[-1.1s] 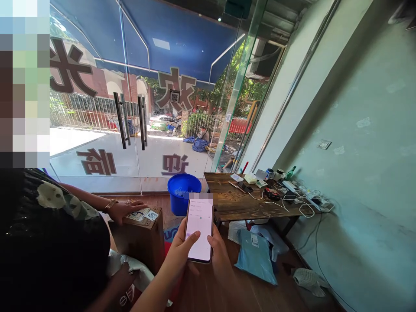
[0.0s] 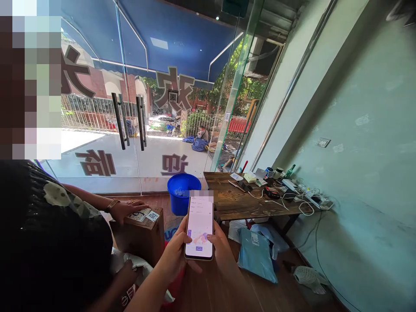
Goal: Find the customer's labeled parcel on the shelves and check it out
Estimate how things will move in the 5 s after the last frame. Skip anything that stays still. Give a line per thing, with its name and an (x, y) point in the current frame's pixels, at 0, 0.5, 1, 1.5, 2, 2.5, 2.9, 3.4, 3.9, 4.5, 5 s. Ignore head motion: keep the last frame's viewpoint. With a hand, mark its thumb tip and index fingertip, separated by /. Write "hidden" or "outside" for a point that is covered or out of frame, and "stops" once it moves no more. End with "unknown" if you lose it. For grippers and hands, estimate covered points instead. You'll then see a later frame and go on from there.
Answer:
smartphone: (200, 227) (200, 226) (200, 227) (205, 229) (206, 234) (208, 233) (209, 236) (208, 239) (208, 241) stops
left hand: (191, 240)/(188, 211) (190, 242)/(190, 210) (190, 246)/(193, 210) (195, 251)/(194, 213) (193, 255)/(194, 215) (195, 259)/(196, 217) (199, 270)/(196, 218) (204, 250)/(193, 221) (198, 271)/(193, 222) (201, 265)/(198, 224) (202, 259)/(199, 225)
right hand: (206, 235)/(200, 217) (207, 251)/(201, 217) (205, 248)/(201, 220) (210, 249)/(205, 221) (215, 260)/(207, 223) (216, 266)/(208, 223) (217, 266)/(208, 224) (217, 269)/(208, 225) (217, 275)/(210, 227) (213, 257)/(209, 229) (216, 254)/(208, 229)

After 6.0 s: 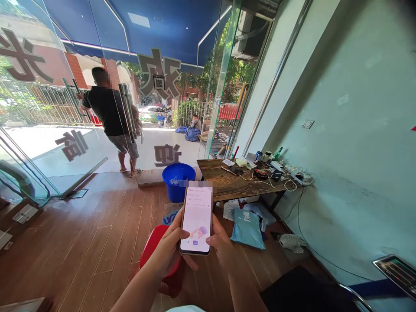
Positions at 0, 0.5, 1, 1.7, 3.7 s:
smartphone: (196, 219) (197, 220) (198, 221) (195, 222) (184, 224)
left hand: (189, 234)/(188, 204) (190, 236)/(187, 204) (190, 237)/(188, 206) (187, 240)/(188, 206) (172, 230)/(178, 206)
right hand: (208, 241)/(198, 206) (208, 242)/(198, 207) (208, 243)/(199, 208) (200, 229)/(196, 209) (191, 226)/(185, 211)

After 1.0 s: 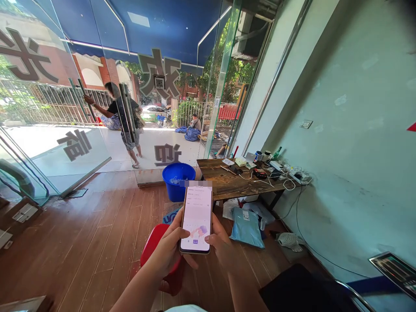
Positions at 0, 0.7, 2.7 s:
smartphone: (197, 218) (194, 219) (184, 221)
left hand: (189, 234)/(188, 204) (186, 237)/(188, 204) (172, 227)/(177, 204)
right hand: (207, 239)/(198, 205) (199, 226)/(196, 207) (190, 223)/(184, 209)

